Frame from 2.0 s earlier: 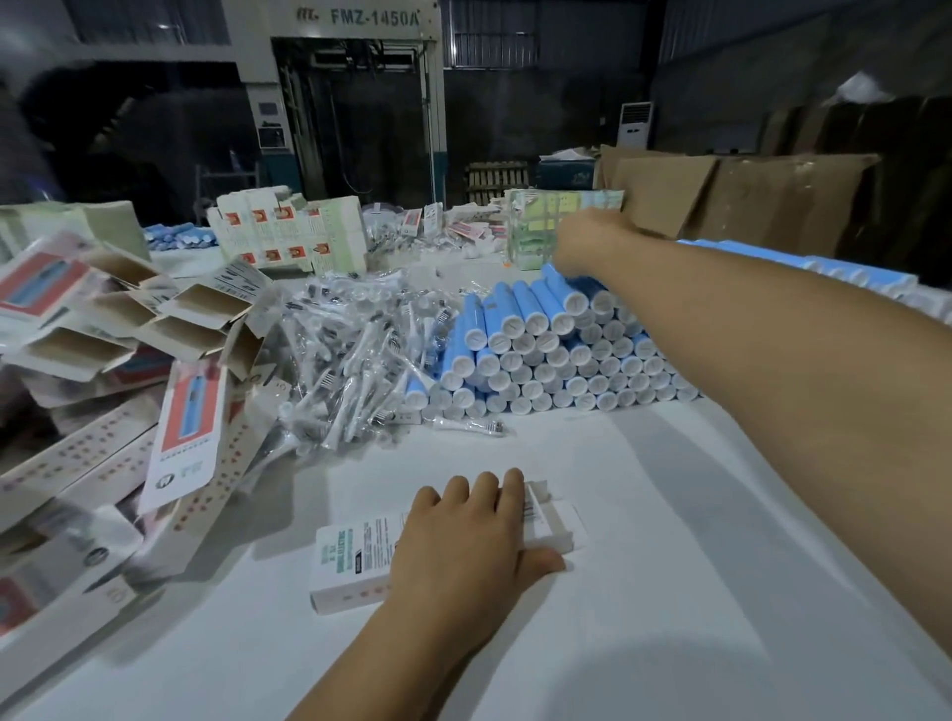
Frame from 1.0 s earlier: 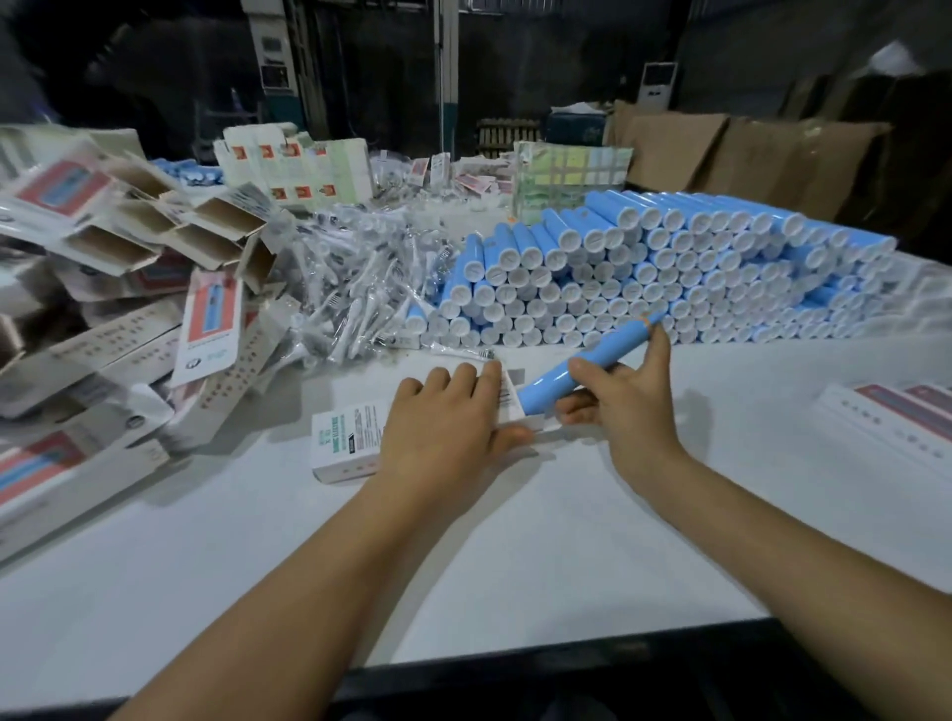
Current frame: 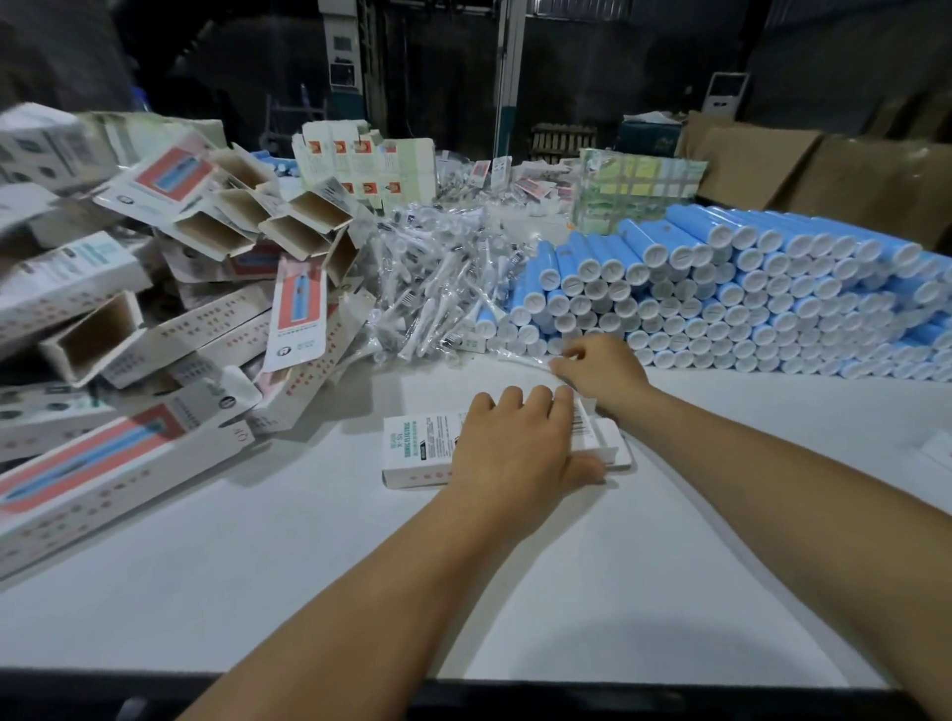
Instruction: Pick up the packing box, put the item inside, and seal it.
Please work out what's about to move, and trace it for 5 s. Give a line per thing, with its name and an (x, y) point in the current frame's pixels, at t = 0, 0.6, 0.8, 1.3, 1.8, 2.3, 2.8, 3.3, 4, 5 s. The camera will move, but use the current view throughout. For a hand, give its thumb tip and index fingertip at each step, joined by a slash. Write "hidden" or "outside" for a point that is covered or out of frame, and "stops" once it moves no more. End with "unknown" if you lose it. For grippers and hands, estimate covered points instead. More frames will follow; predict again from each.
white toothbrush packing box: (495, 443) (492, 441) (502, 443) (500, 434) (503, 434) (503, 439) (504, 426) (519, 424) (523, 419) (538, 430)
plastic-wrapped brush head: (518, 358) (662, 424) (654, 435) hidden hidden hidden hidden hidden hidden hidden
left hand: (608, 461)/(558, 378) (613, 461)/(564, 381) (624, 475)/(575, 386) (619, 460)/(572, 372) (622, 458)/(566, 381) (614, 440)/(565, 379) (624, 436)/(559, 368) (614, 425)/(581, 360) (609, 439)/(566, 370) (609, 451)/(585, 372)
right hand: (553, 363)/(568, 375) (707, 437)/(704, 439) (678, 435)/(680, 440) (687, 444)/(680, 418) (631, 448)/(644, 394) (594, 415)/(586, 410) (624, 388)/(595, 404) (605, 396)/(606, 362) (622, 384)/(600, 375) (650, 405)/(643, 362)

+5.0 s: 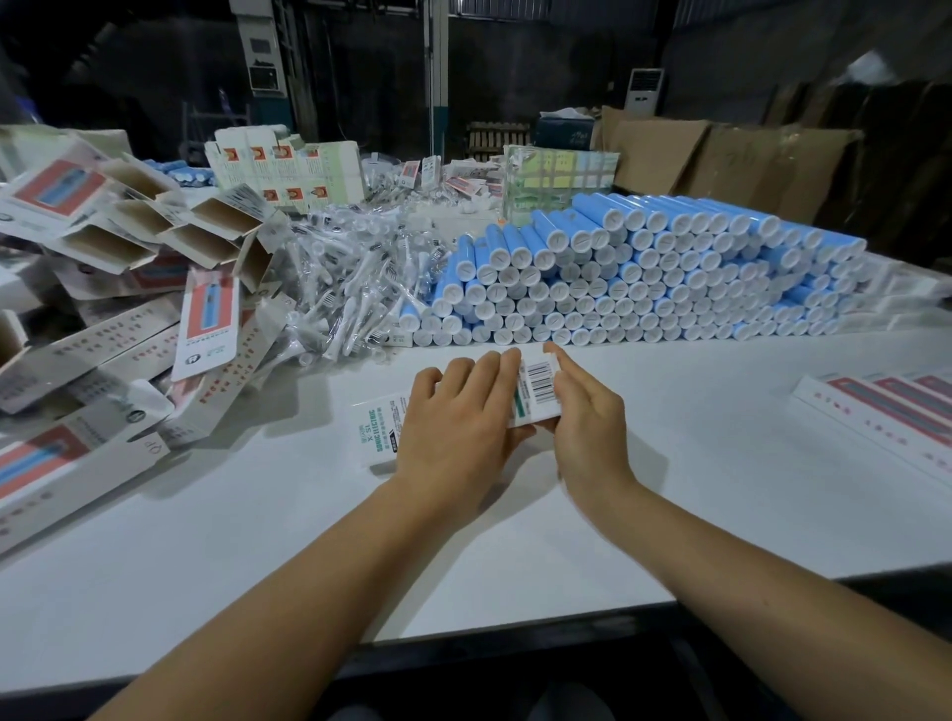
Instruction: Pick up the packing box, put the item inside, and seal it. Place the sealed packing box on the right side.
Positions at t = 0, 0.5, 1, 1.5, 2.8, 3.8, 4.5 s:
white toothbrush packing box: (455, 412) (443, 405) (446, 409) (453, 395) (864, 420) hidden hidden
left hand: (521, 424)/(492, 352) (501, 417)/(470, 345) (513, 407)/(472, 341) (527, 383)/(477, 322) (459, 449)/(463, 436) (469, 429)/(470, 421) (55, 288)/(141, 232)
right hand: (554, 377)/(544, 339) (540, 372)/(527, 359) (532, 376)/(529, 348) (527, 367)/(539, 328) (859, 428)/(851, 388) (501, 415)/(484, 416) (511, 429)/(486, 427)

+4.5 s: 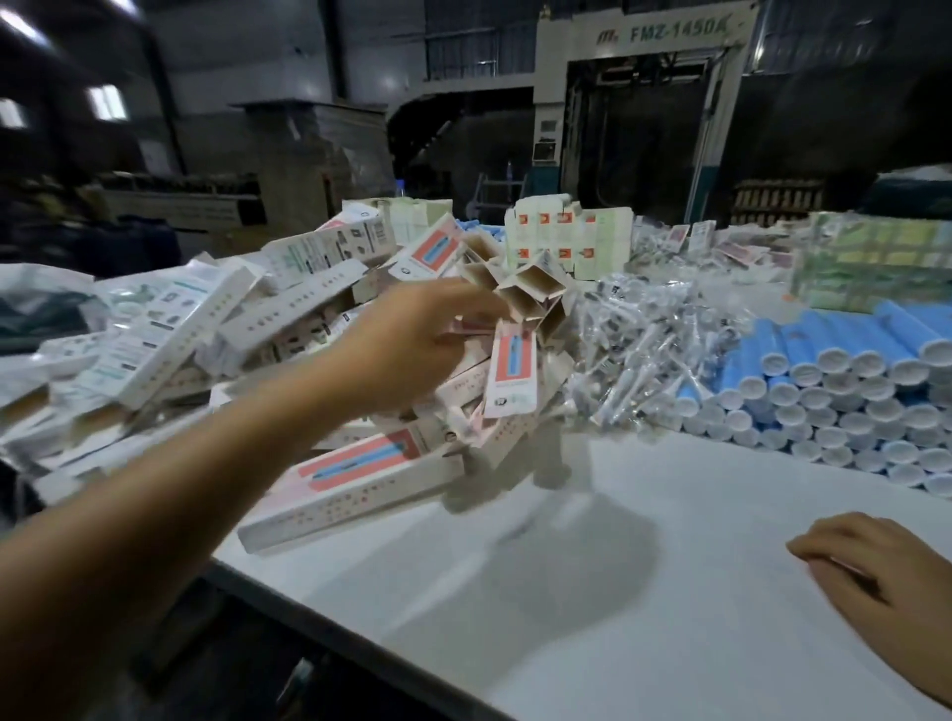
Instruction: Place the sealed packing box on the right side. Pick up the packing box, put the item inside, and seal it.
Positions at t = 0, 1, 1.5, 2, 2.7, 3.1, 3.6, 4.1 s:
white toothbrush packing box: hidden (492, 268) (748, 544) (754, 555) (743, 553) (751, 539) (741, 530) (745, 543)
blue electric toothbrush handle: hidden hidden hidden hidden outside outside (943, 547) hidden
left hand: (454, 339)/(516, 302) (504, 333)/(516, 235) (877, 628)/(809, 500) (883, 613)/(822, 514) (879, 612)/(827, 521) (885, 584)/(823, 492) (872, 572)/(806, 478) (866, 585)/(804, 490)
right hand: (818, 581)/(782, 566) (815, 567)/(783, 555) (951, 526)/(929, 507) outside outside outside outside outside/(934, 470)

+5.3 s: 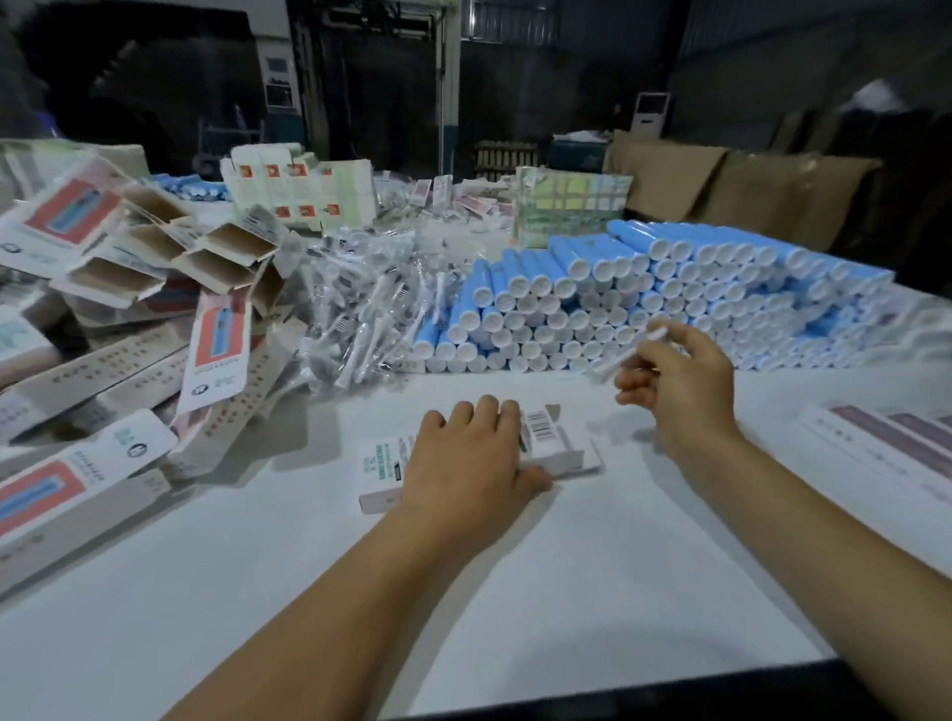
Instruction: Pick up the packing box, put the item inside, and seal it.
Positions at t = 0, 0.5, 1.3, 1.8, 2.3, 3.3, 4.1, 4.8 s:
white toothbrush packing box: (466, 461) (471, 450) (452, 433) (462, 440) (466, 449) (482, 444) (483, 448) (490, 458)
plastic-wrapped brush head: (625, 355) (582, 411) hidden hidden hidden hidden hidden hidden
left hand: (550, 464)/(512, 407) (556, 457)/(507, 393) (532, 420)/(477, 362) (541, 445)/(490, 386) (553, 453)/(501, 396) (570, 444)/(510, 388) (565, 453)/(512, 392) (581, 467)/(526, 393)
right hand: (641, 348)/(644, 328) (590, 399)/(599, 400) (579, 409)/(573, 381) (566, 417)/(579, 368) (556, 418)/(554, 413) (555, 412)/(547, 389) (577, 399)/(547, 394) (582, 419)/(562, 397)

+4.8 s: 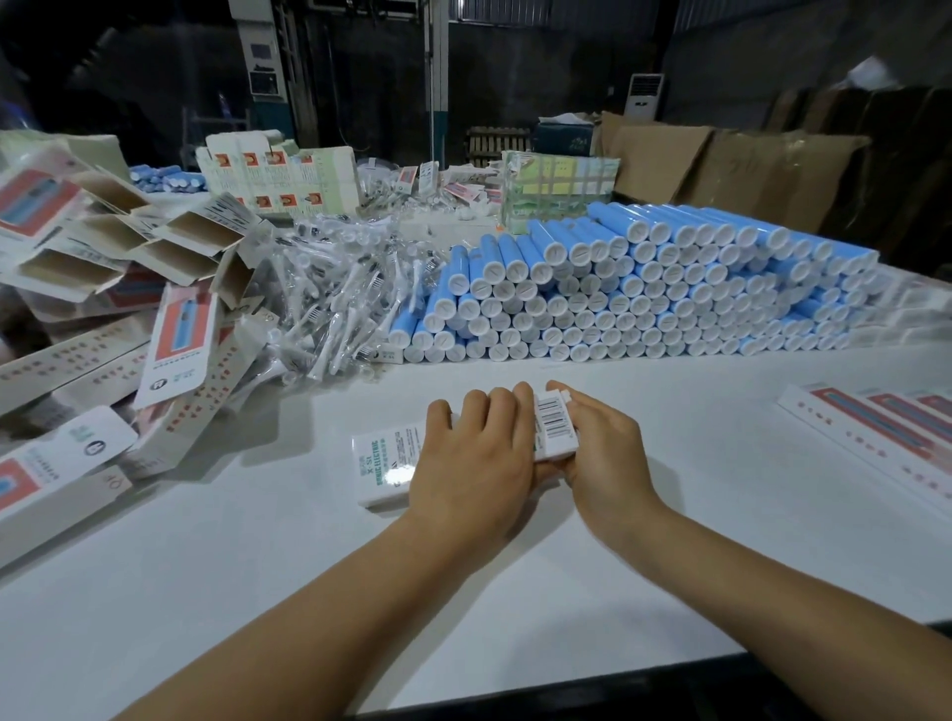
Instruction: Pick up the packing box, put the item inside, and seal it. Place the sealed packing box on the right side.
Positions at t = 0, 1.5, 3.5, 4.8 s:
white toothbrush packing box: (464, 449) (456, 414) hidden hidden
left hand: (556, 456)/(500, 382) (538, 396)/(482, 332) unknown
right hand: (559, 407)/(537, 386) (561, 374)/(544, 351) unknown

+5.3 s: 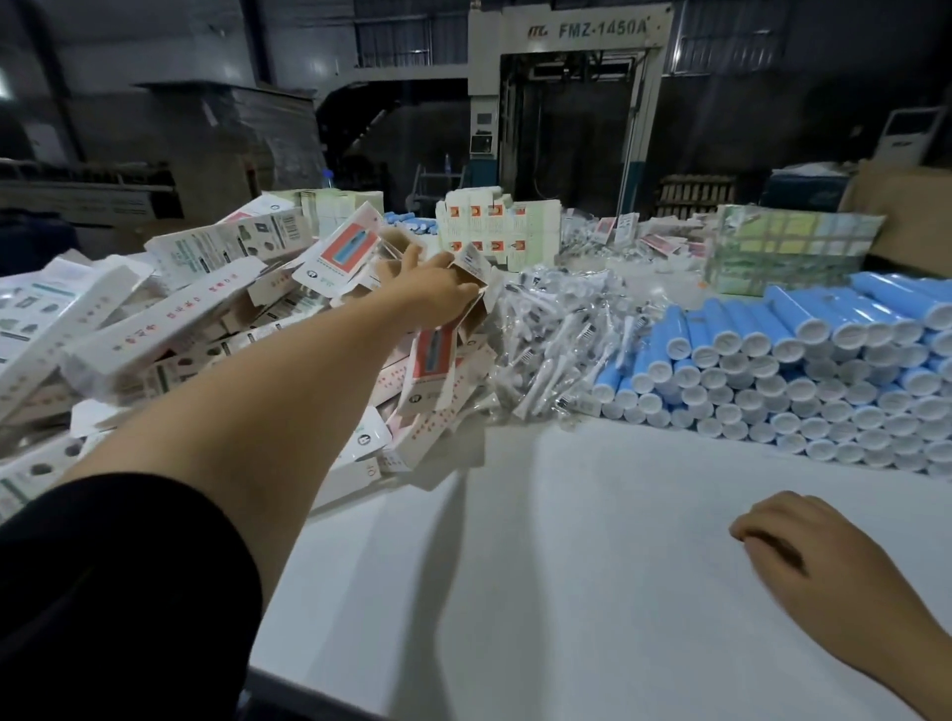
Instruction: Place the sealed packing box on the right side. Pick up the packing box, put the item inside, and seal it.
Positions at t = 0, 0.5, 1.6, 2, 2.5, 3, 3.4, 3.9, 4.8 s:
white toothbrush packing box: (470, 274) (674, 352) (675, 520) (663, 535) (663, 533) (652, 508) (641, 505) (624, 516) (634, 519)
blue electric toothbrush handle: hidden hidden hidden hidden (887, 237) (905, 502) hidden hidden hidden
left hand: (470, 290)/(466, 290) (727, 443)/(680, 349) (790, 584)/(760, 474) (742, 605)/(716, 513) (755, 602)/(720, 512) (759, 542)/(705, 450) (743, 538)/(695, 446) (722, 545)/(677, 492) (726, 549)/(685, 475)
right hand: (748, 551)/(728, 552) (768, 502)/(763, 467) (853, 501)/(819, 488) (915, 257)/(901, 271) (888, 249)/(899, 248) (938, 490)/outside (860, 512)/(836, 518) (568, 373)/(570, 389) (583, 404)/(606, 390)

